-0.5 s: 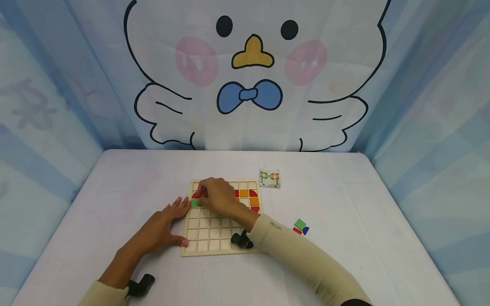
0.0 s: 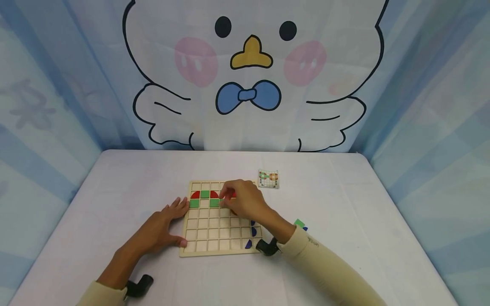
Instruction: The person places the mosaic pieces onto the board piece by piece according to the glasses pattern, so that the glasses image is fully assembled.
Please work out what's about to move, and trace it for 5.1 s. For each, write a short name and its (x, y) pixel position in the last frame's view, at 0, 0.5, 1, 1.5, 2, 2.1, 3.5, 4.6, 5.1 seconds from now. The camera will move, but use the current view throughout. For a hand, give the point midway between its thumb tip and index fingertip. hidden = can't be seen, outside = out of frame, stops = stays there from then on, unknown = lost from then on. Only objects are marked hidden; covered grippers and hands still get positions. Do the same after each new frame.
red quarter-circle tile: (295, 232) (295, 232) (295, 232) (295, 231) (282, 227) (275, 223) (202, 213) (193, 212) (194, 212)
right hand: (223, 202) (258, 210) (286, 221) (292, 231) (282, 224) (276, 221) (206, 212) (197, 208) (213, 204)

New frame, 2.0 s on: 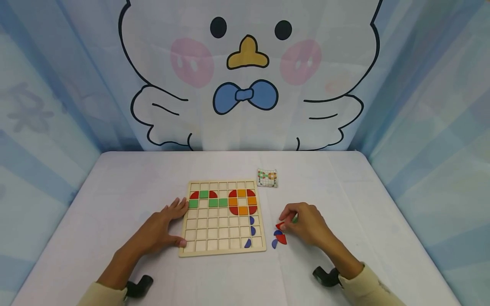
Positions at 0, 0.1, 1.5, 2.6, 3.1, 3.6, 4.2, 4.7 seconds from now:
red quarter-circle tile: (280, 226) (273, 222) (201, 213) (192, 212) stops
right hand: (281, 223) (274, 220) (205, 212) (196, 208) (212, 203) (248, 204) (287, 210) (298, 220)

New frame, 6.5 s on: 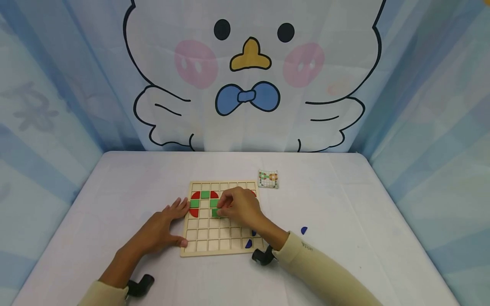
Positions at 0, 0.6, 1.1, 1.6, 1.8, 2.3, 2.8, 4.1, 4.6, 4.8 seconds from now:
green square tile: (216, 212) (203, 213) stops
red quarter-circle tile: (282, 240) (282, 240) (282, 240) (282, 240) (282, 240) (282, 240) (281, 240) (269, 225) (258, 221) (253, 220)
right hand: (220, 210) (207, 209) (211, 209) (242, 208) (257, 210) (280, 226) (283, 236) (270, 224) (259, 221) (254, 222)

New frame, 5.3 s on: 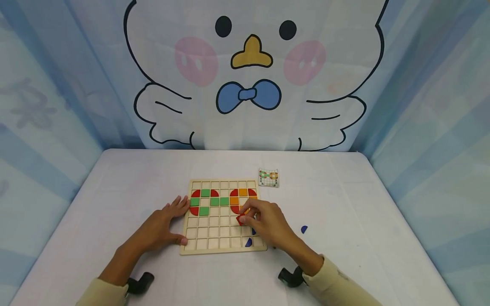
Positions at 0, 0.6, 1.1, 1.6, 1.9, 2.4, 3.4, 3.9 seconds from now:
red quarter-circle tile: (240, 219) (219, 213) (214, 211) stops
blue semicircle tile: (279, 229) (279, 229) (279, 229) (279, 229) (279, 229) (279, 229) (279, 226) (269, 221)
right hand: (240, 216) (221, 210) (216, 208) (216, 207) (222, 205) (261, 208) (279, 228) (267, 222)

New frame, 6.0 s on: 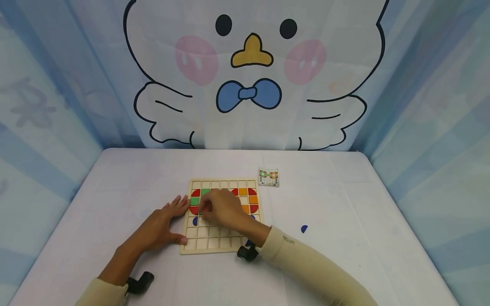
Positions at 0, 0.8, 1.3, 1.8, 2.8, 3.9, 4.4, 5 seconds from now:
blue semicircle tile: (275, 244) (275, 244) (275, 241) (274, 239) (220, 224) (194, 233) stops
right hand: (204, 214) (262, 223) (275, 242) (273, 239) (221, 223) (197, 230) (223, 222) (285, 219)

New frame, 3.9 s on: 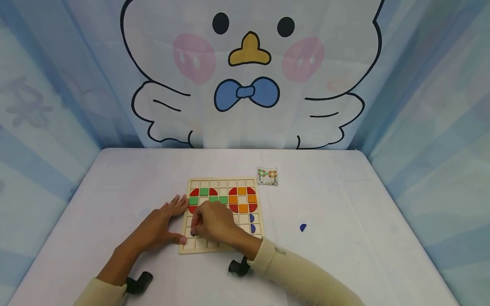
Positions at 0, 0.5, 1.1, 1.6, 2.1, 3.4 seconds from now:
blue semicircle tile: (303, 227) (303, 227) (303, 227) (303, 226) (289, 225) hidden
right hand: (195, 229) (221, 221) (284, 217) (303, 225) (289, 224) unknown

